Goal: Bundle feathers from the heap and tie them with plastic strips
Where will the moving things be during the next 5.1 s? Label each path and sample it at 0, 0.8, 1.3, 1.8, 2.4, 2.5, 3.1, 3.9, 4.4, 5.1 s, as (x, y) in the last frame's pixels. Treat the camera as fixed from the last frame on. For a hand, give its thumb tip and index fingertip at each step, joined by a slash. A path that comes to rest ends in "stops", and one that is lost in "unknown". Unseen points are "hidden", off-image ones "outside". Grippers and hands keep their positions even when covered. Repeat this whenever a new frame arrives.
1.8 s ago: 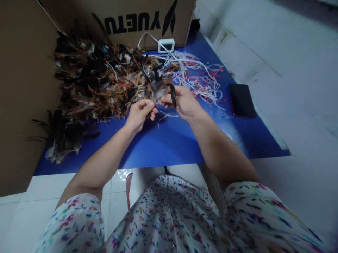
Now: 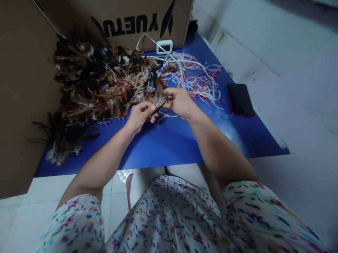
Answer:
small bundle of brown and black feathers: (158, 96) (157, 96) (158, 96) (158, 96) (157, 97) (158, 96) (138, 86) (136, 85) (134, 85) (130, 84)
left hand: (159, 105)/(154, 110) (157, 101)/(152, 107) (157, 102)/(153, 108) (156, 103)/(152, 107) (155, 104)/(153, 108) (155, 104)/(153, 108) (140, 92)/(138, 97) (138, 90)/(137, 96) (138, 91)/(137, 97) (133, 92)/(134, 95)
right hand: (156, 105)/(162, 102) (155, 94)/(163, 97) (152, 95)/(165, 100) (151, 100)/(164, 102) (151, 101)/(162, 103) (151, 100)/(161, 103) (152, 113)/(153, 113) (144, 116)/(148, 115) (150, 111)/(150, 114) (156, 101)/(159, 100)

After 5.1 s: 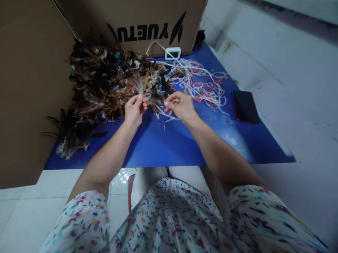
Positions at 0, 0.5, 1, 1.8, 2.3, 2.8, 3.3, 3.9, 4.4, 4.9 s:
small bundle of brown and black feathers: (140, 86) (148, 89) (158, 92) (159, 94) (160, 93) (160, 93) (149, 89) stops
left hand: (142, 94)/(143, 96) (151, 96)/(149, 100) (161, 102)/(158, 107) (162, 103)/(160, 108) (162, 103)/(160, 108) (162, 102)/(158, 108) (153, 95)/(151, 100) (154, 96)/(150, 101) (155, 97)/(151, 102) (157, 98)/(152, 102)
right hand: (164, 103)/(167, 102) (156, 109)/(159, 104) (161, 96)/(165, 95) (161, 100)/(163, 98) (161, 102)/(161, 100) (161, 101)/(163, 98) (165, 109)/(163, 110) (163, 106)/(160, 107) (166, 99)/(165, 99) (169, 93)/(173, 95)

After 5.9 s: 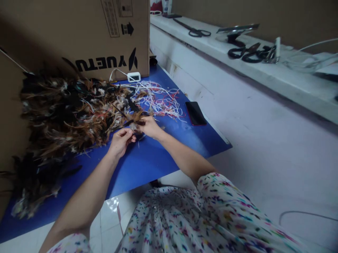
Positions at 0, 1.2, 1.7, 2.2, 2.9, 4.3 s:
small bundle of brown and black feathers: (133, 124) (129, 120) (130, 121) (129, 121) (130, 121) (118, 119)
black-handled scissors: (247, 53) (250, 42) (281, 7) (244, 79) (175, 129) (186, 128)
left hand: (135, 131)/(133, 133) (132, 129)/(131, 131) (132, 129)/(132, 131) (133, 129)/(130, 131) (133, 129)/(130, 131) (126, 125)/(125, 129)
right hand: (130, 127)/(136, 128) (243, 45)/(238, 49) (289, 6)/outside (271, 82)/(269, 81) (183, 138)/(180, 136) (195, 144)/(191, 144)

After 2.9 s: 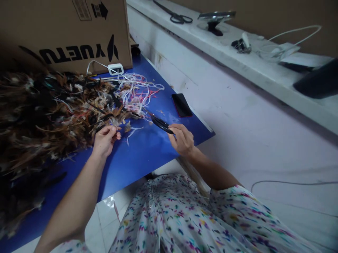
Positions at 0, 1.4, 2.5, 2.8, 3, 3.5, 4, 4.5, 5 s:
small bundle of brown and black feathers: (114, 119) (101, 119) (103, 117) (106, 120) (102, 120) (124, 122) (127, 124) stops
black-handled scissors: (161, 124) (173, 122) stops
left hand: (119, 128)/(116, 131) (110, 125)/(110, 129) (111, 123)/(110, 130) (112, 125)/(114, 132) (110, 124)/(111, 130) (120, 129)/(122, 134) (124, 131)/(125, 137) (125, 131)/(125, 136) (127, 132)/(126, 137)
right hand: (170, 132)/(167, 130) (182, 137)/(178, 137) (124, 119)/(129, 120) (123, 122)/(129, 125) (125, 118)/(130, 123) (122, 121)/(127, 121) (123, 125)/(129, 125) (127, 126)/(128, 125) (131, 127)/(131, 128)

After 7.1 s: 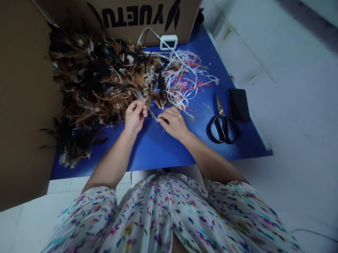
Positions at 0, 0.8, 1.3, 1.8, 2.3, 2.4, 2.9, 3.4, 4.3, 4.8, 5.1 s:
small bundle of brown and black feathers: (138, 93) (144, 95) (146, 96) (146, 96) (148, 96) (150, 96) (162, 101) (167, 104) stops
left hand: (144, 97)/(142, 105) (150, 100)/(147, 107) (152, 101)/(149, 108) (153, 101)/(148, 109) (154, 103)/(149, 110) (154, 104)/(150, 111) (160, 111)/(156, 117) (162, 113)/(160, 117) stops
right hand: (159, 118)/(158, 120) (171, 109)/(164, 110) (170, 108)/(168, 110) (176, 107)/(171, 108) (172, 105)/(172, 101) (172, 104)/(173, 101) (174, 99)/(174, 100) (165, 105)/(168, 106) (161, 110)/(167, 111) stops

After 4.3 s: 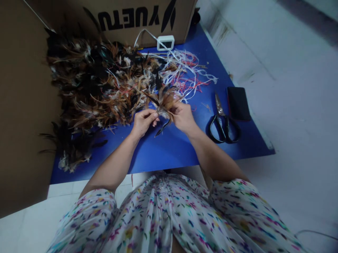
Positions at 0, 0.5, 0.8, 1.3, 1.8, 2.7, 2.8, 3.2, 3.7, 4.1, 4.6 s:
small bundle of brown and black feathers: (163, 105) (163, 105) (163, 105) (163, 106) (157, 98) (146, 95) (145, 95) (146, 95) (148, 96) (154, 100) (165, 101)
short white plastic strip: (166, 124) (166, 124) (166, 124) (166, 124) (166, 124) (166, 124) (166, 124) (166, 124) (164, 122) (175, 126) (174, 131)
left hand: (160, 113)/(157, 117) (159, 113)/(157, 116) (159, 113)/(158, 116) (160, 113)/(158, 116) (154, 109)/(152, 113) (147, 101)/(144, 108) (147, 101)/(144, 108) (147, 102)/(145, 109) (149, 103)/(146, 110) (155, 106)/(151, 112) (162, 113)/(159, 118)
right hand: (158, 112)/(165, 112) (158, 114)/(165, 113) (157, 113)/(164, 114) (158, 111)/(166, 113) (171, 99)/(174, 102) (166, 110)/(162, 110) (170, 106)/(166, 107) (170, 116)/(167, 116) (165, 120)/(164, 123) (166, 106)/(171, 107) (159, 111)/(166, 113)

